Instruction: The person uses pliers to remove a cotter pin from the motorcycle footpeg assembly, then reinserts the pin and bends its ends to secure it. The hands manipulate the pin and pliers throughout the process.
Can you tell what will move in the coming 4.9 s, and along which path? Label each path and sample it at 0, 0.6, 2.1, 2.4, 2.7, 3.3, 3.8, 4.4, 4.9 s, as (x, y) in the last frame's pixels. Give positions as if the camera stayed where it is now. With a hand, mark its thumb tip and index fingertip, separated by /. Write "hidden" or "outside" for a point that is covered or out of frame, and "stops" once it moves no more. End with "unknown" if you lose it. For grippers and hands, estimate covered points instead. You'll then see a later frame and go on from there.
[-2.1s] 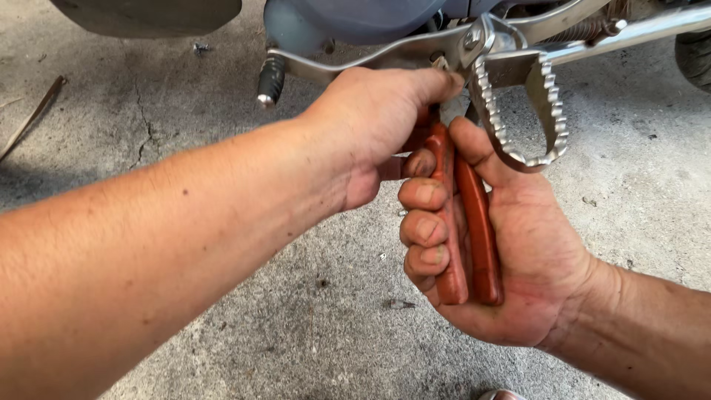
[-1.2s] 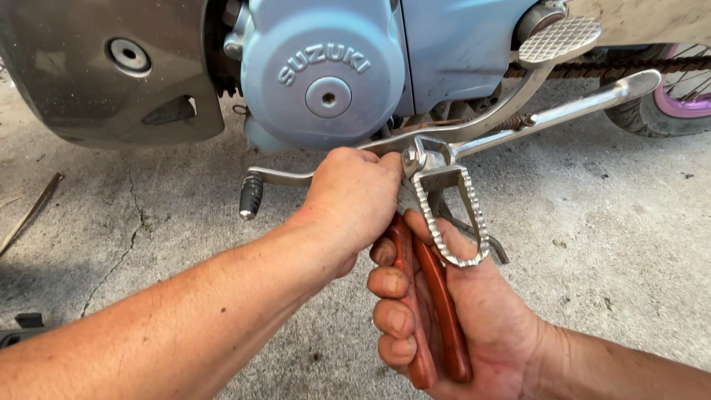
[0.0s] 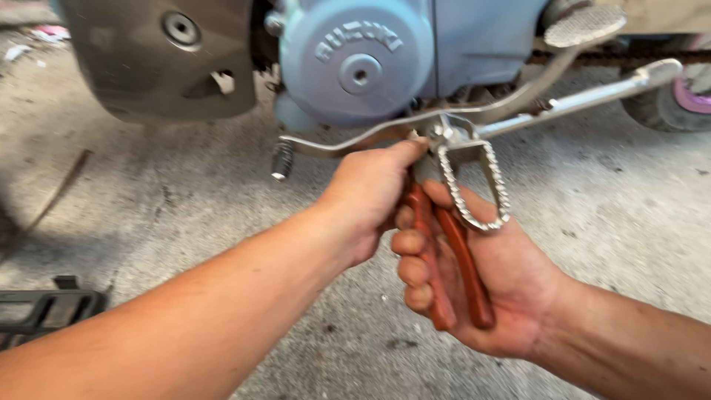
red-handled pliers: (433, 217) (433, 229) (430, 231) (425, 226) stops
left hand: (422, 135)/(435, 176) (417, 155)/(425, 179) (413, 140)/(419, 171) (409, 138)/(416, 158) (413, 137)/(422, 167) (412, 147)/(425, 176) stops
right hand: (435, 181)/(412, 221) (441, 198)/(385, 228) (432, 188)/(415, 255) (426, 192)/(414, 259) (433, 187)/(395, 228) (432, 202)/(393, 230) (429, 205)/(387, 231) (431, 201)/(388, 228) (425, 197)/(396, 230)

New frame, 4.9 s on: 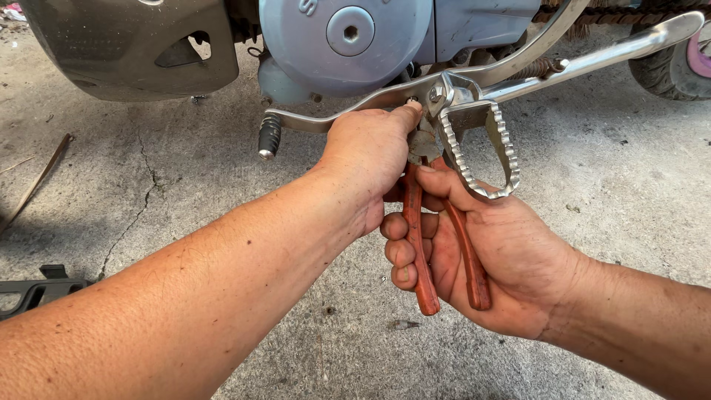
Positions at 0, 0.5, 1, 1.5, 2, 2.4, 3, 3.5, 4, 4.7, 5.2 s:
red-handled pliers: (429, 191) (431, 193) (435, 187) (432, 190) (431, 196) (426, 176) (427, 196) (425, 198) (427, 203) (427, 198) (425, 197)
left hand: (414, 101)/(427, 134) (414, 105)/(418, 132) (417, 112)/(431, 139) (423, 112)/(429, 137) (380, 93)/(401, 110) (375, 78)/(394, 102) (395, 126)/(405, 145) (399, 111)/(414, 131) (391, 103)/(402, 124) (386, 93)/(398, 118) (379, 90)/(401, 108)
right hand: (427, 159)/(395, 197) (426, 149)/(405, 219) (427, 154)/(406, 195) (432, 155)/(405, 197) (432, 159)/(401, 202) (432, 143)/(400, 194) (430, 162)/(400, 200) (427, 172)/(377, 199) (431, 175)/(384, 199) (429, 180)/(388, 199) (427, 172)/(407, 207)

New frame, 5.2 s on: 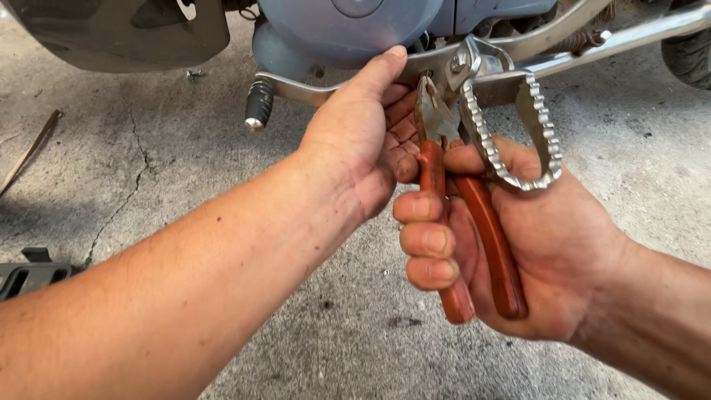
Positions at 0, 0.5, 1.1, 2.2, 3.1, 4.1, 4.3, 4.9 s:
red-handled pliers: (449, 174) (451, 175) (456, 173) (473, 198) (482, 234) (466, 232) (464, 231) (472, 234)
small metal cotter pin: (427, 73) (428, 78) (428, 73) (427, 77) hidden (402, 123) (398, 127) (398, 134)
left hand: (396, 51)/(420, 75) (402, 51)/(410, 71) (403, 43)/(414, 62) (414, 80)/(415, 86) (393, 116)/(392, 124) (384, 122)/(398, 132) (383, 126)/(397, 134) (387, 136)/(400, 144)
right hand: (452, 145)/(426, 186) (458, 147)/(426, 187) (462, 136)/(417, 185) (488, 162)/(412, 203) (478, 249)/(443, 248) (501, 255)/(409, 255) (507, 250)/(407, 257) (516, 248)/(411, 259)

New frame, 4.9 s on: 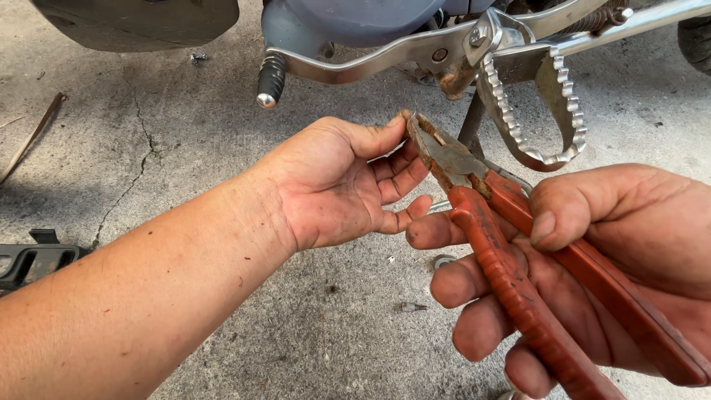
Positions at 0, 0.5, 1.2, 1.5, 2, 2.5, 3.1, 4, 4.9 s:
red-handled pliers: (491, 213) (493, 212) (485, 232) (481, 232) (489, 230) (485, 201) (469, 287) (472, 348) (487, 361)
small metal cotter pin: (410, 114) (405, 116) (405, 132) (406, 130) (402, 142) (399, 152) hidden hidden hidden
left hand: (398, 116)/(412, 125) (399, 118)/(411, 129) (399, 122)/(403, 141) (398, 121)/(400, 142) (411, 121)/(407, 141) (427, 90)/(445, 106) (363, 174)/(366, 154) (359, 282)/(364, 268) (374, 279)/(382, 262)
right hand: (540, 226)/(424, 241) (524, 225)/(428, 242) (494, 272)/(470, 265) (495, 273)/(458, 261) (504, 258)/(461, 256) (500, 215)/(455, 214) (486, 323)/(452, 311) (483, 375)/(460, 372) (506, 369)/(479, 361)

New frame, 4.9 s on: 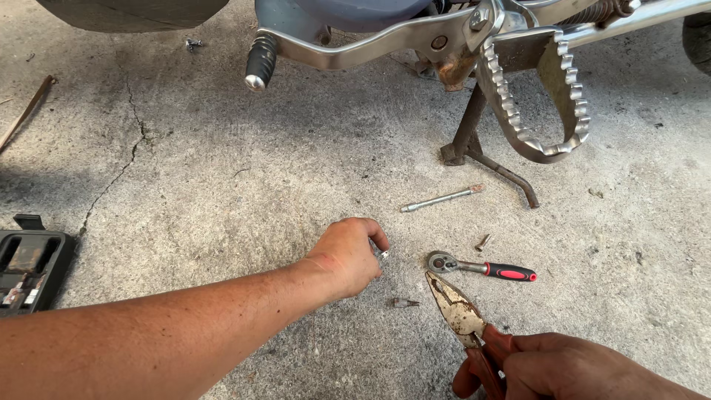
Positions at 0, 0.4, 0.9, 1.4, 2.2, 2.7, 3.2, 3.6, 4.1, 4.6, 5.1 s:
red-handled pliers: (487, 356) (491, 354) (497, 361) (502, 352) (512, 297) (516, 289) (516, 290) (519, 291) (531, 291) (545, 305) (555, 306)
small metal cotter pin: hidden hidden hidden hidden (419, 212) (420, 207) (421, 208) (422, 204) (428, 197) stops
left hand: (374, 270)/(383, 253) (383, 256)/(396, 255) (391, 250)/(408, 253) (405, 252)/(406, 251) (408, 199)/(412, 210) (407, 187)/(412, 202) (407, 194)/(416, 214) (405, 190)/(414, 206) (415, 184)/(431, 200) (418, 168)/(424, 198) (417, 173)/(423, 201)
right hand: (506, 364)/(479, 355) (504, 334)/(481, 357) (503, 386)/(505, 383) (501, 379)/(512, 375) (533, 342)/(488, 317) (547, 335)/(504, 306) (533, 325)/(505, 308) (531, 322)/(499, 300) (562, 332)/(520, 321) (578, 328)/(542, 340) (581, 319)/(545, 356)

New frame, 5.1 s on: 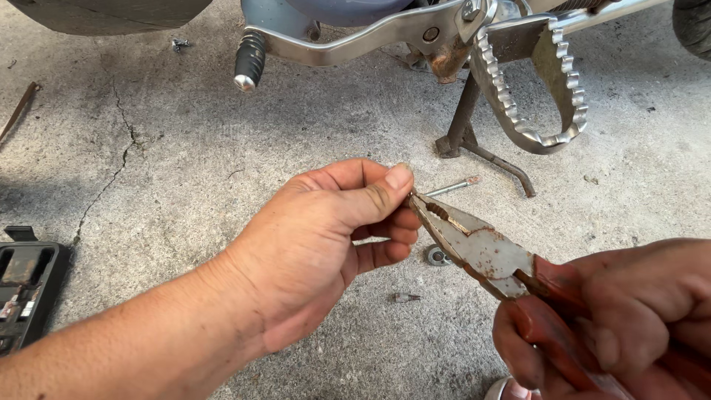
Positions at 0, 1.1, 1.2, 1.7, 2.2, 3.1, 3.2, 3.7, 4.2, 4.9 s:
red-handled pliers: (547, 300) (505, 330) (504, 330) (502, 334) (501, 343) (518, 252) (522, 252) (520, 247) (528, 241) (547, 247)
small metal cotter pin: (412, 191) hidden hidden hidden hidden (425, 175) (427, 172) (427, 174) (435, 162) (442, 141)
left hand: (403, 173)/(410, 201) (343, 247)/(337, 254) (346, 237)/(342, 241) (348, 234)/(361, 242) (378, 227)/(378, 225) (405, 168)/(411, 180) (404, 165)/(413, 178) (410, 165)/(414, 180) (400, 157)/(421, 173) (419, 126)/(428, 165)
right hand: (572, 312)/(538, 351) (527, 371)/(491, 350) (532, 376)/(493, 352) (519, 369)/(497, 360) (503, 352)/(487, 360) (509, 286)/(503, 280) (504, 280)/(494, 263) (505, 269)/(499, 259) (510, 267)/(499, 252) (536, 282)/(513, 245)

